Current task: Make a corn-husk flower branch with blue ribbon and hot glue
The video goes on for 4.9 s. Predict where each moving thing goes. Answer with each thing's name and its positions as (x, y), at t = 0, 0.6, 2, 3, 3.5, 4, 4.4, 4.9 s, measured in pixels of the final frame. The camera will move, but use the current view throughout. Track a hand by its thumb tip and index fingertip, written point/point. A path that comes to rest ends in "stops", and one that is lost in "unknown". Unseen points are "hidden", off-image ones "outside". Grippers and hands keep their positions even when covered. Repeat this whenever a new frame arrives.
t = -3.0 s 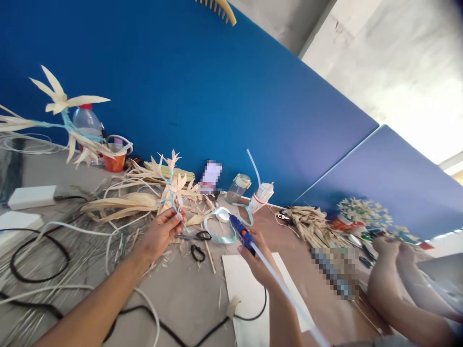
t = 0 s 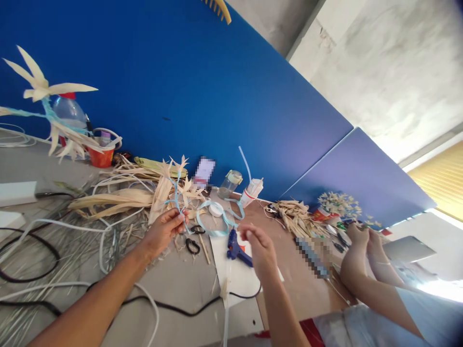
corn-husk flower branch with blue stem: (177, 189) (177, 190) (166, 198) (185, 194) (177, 197) (169, 200) stops
left hand: (187, 217)/(188, 216) (185, 215)/(187, 214) (191, 220)/(186, 223) (190, 219)/(186, 225) unknown
right hand: (244, 233)/(238, 230) (188, 231)/(187, 236) (188, 237)/(186, 240) (186, 234)/(189, 242) (241, 213)/(241, 201) (209, 224)/(214, 225) (205, 221)/(207, 232) (194, 235)/(190, 245)

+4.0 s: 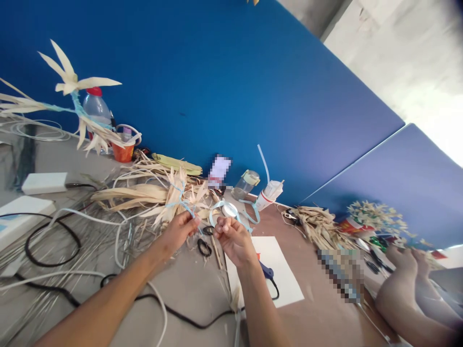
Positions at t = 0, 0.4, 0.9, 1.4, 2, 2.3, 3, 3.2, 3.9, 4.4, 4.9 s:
corn-husk flower branch with blue stem: (182, 197) (181, 197) (182, 200) (199, 200) (185, 196) (195, 197) (196, 193) (194, 193) (222, 174) (228, 100) (175, 101)
right hand: (222, 227)/(228, 228) (218, 223)/(220, 234) (206, 237)/(201, 247) (198, 238)/(206, 252) (212, 227)/(195, 246) (199, 241)/(198, 247) (216, 229)/(205, 236) (206, 238)/(201, 239) (224, 218)/(224, 223) (181, 130)/(185, 134) (140, 117)/(138, 118)

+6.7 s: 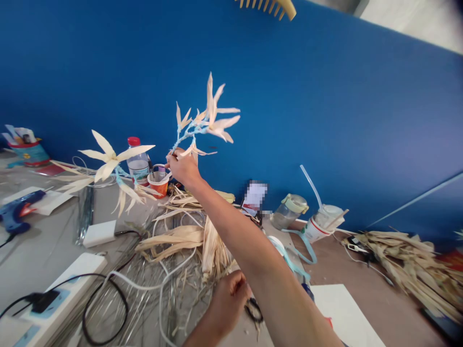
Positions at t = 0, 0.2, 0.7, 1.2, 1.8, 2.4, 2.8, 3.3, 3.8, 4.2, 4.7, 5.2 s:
corn-husk flower branch with blue stem: (198, 126) (182, 117) (172, 138) (178, 143) (175, 138) stops
light blue ribbon: (293, 264) (293, 264) (293, 264) (293, 264) (293, 264) (293, 264) (269, 261) (363, 287) (439, 303) hidden (306, 261) (264, 290)
right hand: (168, 156)/(165, 159) (160, 154)/(158, 158) (158, 168)/(155, 170) (166, 184)/(164, 184) (279, 262)/(275, 248) (293, 260)/(289, 267) (268, 262)/(266, 258) (346, 239)/(329, 245) unknown

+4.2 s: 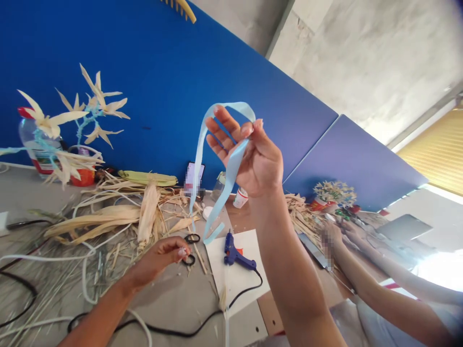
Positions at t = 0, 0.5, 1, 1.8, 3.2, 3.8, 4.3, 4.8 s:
light blue ribbon: (228, 154) (206, 201) (179, 228) (187, 232) stops
left hand: (186, 249)/(187, 253) (169, 225)/(170, 223) (165, 227)/(161, 224) (142, 217)/(138, 218) (129, 216)/(124, 211) (140, 216)/(137, 214) (171, 225)/(171, 224) (137, 215)/(132, 212)
right hand: (252, 115)/(224, 135) (216, 164)/(211, 170) (191, 216)/(186, 209) (178, 201)/(174, 202) (153, 264)/(156, 262) (163, 256)/(162, 255) (181, 232)/(180, 236) (164, 242)/(163, 245)

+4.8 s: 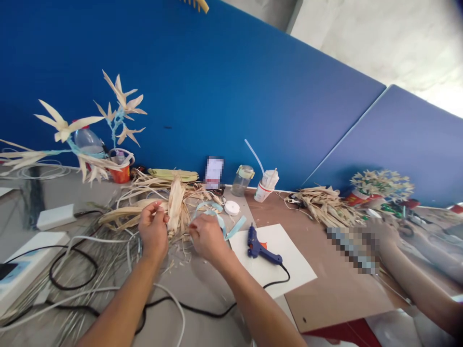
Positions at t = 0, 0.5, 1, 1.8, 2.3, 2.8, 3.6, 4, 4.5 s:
light blue ribbon: (217, 218) (217, 218) (217, 218) (217, 218) (217, 218) (217, 218) (210, 221) (203, 214) (208, 200)
left hand: (165, 207)/(161, 204) (165, 208)/(163, 206) (192, 217)/(196, 215) (177, 207)/(173, 211) (179, 207)/(175, 211) (181, 209)/(178, 211) (189, 215)/(186, 213) stops
right hand: (190, 231)/(189, 234) (176, 259)/(176, 256) (200, 225)/(200, 229) (197, 258)/(181, 262) (196, 278)/(175, 273) (204, 252)/(187, 260) (192, 251)/(200, 228) (218, 221)/(214, 207) (218, 198)/(216, 192)

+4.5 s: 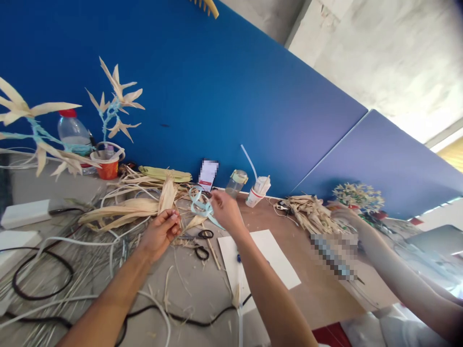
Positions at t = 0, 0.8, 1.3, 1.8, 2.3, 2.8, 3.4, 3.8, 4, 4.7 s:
light blue ribbon: (202, 203) (208, 203) (208, 203) (219, 202) (220, 208) stops
small corn-husk leaf: (195, 222) hidden hidden hidden (203, 222) (209, 219) (210, 219) (212, 218) (214, 219) (221, 217)
left hand: (181, 217)/(177, 216) (173, 211)/(169, 215) (172, 211)/(168, 215) (172, 212)/(169, 216) (176, 213)/(172, 217) (178, 214)/(180, 216) (187, 220)/(185, 224) (177, 212)/(177, 217) (184, 217)/(185, 219) (200, 232)/(199, 229)
right hand: (212, 203)/(210, 196) (193, 213)/(191, 216) (191, 218)/(188, 223) (204, 210)/(201, 209) (194, 245)/(190, 229) (216, 218)/(216, 211) (189, 235)/(191, 231) (196, 230)/(199, 232) (201, 228)/(201, 229) (212, 219)/(213, 224)

